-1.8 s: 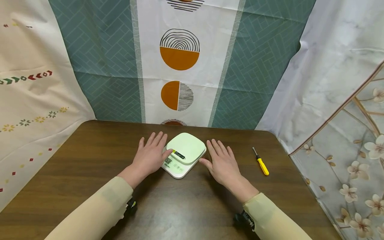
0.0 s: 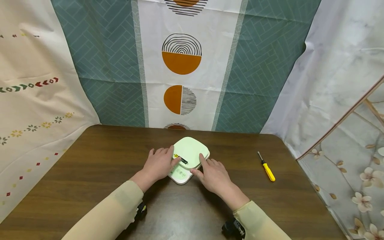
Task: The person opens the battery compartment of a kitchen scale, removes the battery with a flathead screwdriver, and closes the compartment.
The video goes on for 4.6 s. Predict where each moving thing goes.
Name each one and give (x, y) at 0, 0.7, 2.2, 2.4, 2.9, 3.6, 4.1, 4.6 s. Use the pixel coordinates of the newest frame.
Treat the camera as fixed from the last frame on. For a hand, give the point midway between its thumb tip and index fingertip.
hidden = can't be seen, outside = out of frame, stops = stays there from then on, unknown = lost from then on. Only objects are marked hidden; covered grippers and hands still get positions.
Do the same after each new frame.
white and pale green kitchen scale: (187, 160) (188, 161) (189, 167) stops
left hand: (174, 153) (175, 154) (178, 165) (179, 167) (175, 163) (171, 158) (173, 160) (174, 160)
right hand: (194, 163) (194, 164) (195, 160) (195, 160) (202, 157) (201, 159) stops

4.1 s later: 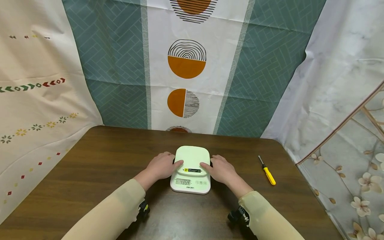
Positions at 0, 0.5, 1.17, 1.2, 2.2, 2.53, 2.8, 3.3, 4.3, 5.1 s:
white and pale green kitchen scale: (191, 169) (191, 170) (191, 167) (191, 167) (193, 157) (196, 153) (196, 148) (197, 142) (198, 142) (197, 147)
left hand: (176, 162) (177, 162) (180, 160) (180, 160) (178, 148) (180, 145) (180, 144) (180, 141) (181, 141) (181, 144)
right hand: (205, 164) (203, 163) (202, 161) (202, 161) (204, 149) (207, 145) (208, 142) (209, 137) (211, 141) (211, 145)

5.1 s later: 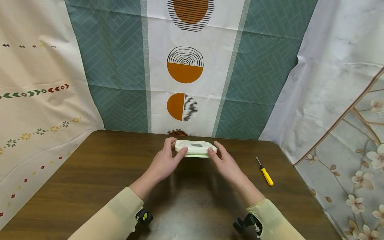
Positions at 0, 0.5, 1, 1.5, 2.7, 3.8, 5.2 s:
white and pale green kitchen scale: (196, 148) (196, 151) (196, 155) (195, 160) (193, 166) (194, 166) (197, 167)
small white battery cover: hidden (186, 147) (187, 153) (186, 159) (185, 166) (185, 166) (189, 171)
left hand: (180, 145) (182, 148) (183, 154) (182, 160) (181, 169) (182, 149) (180, 156)
right hand: (209, 146) (209, 153) (207, 158) (205, 165) (202, 172) (204, 179) (208, 174)

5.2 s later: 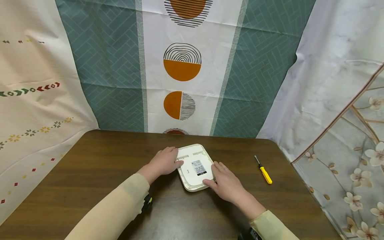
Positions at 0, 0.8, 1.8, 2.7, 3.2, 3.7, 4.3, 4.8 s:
small white battery cover: (187, 171) (192, 174) (195, 175) stops
left hand: (178, 156) (177, 160) (174, 166) (173, 172) (172, 173) (173, 168) (180, 168) (179, 170)
right hand: (207, 174) (209, 173) (210, 170) (206, 166) (205, 166) (205, 166) (201, 169) (198, 171)

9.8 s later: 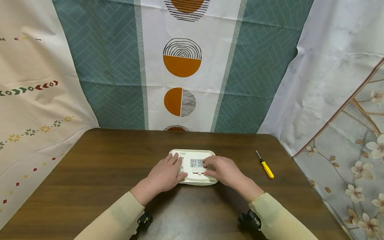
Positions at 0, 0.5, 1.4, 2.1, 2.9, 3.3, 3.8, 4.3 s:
small white battery cover: (198, 171) (198, 170) (198, 170) (198, 170) (197, 170) (198, 168) (202, 163) (211, 159)
right hand: (202, 172) (202, 172) (202, 173) (202, 173) (201, 175) (201, 172) (204, 167) (214, 163)

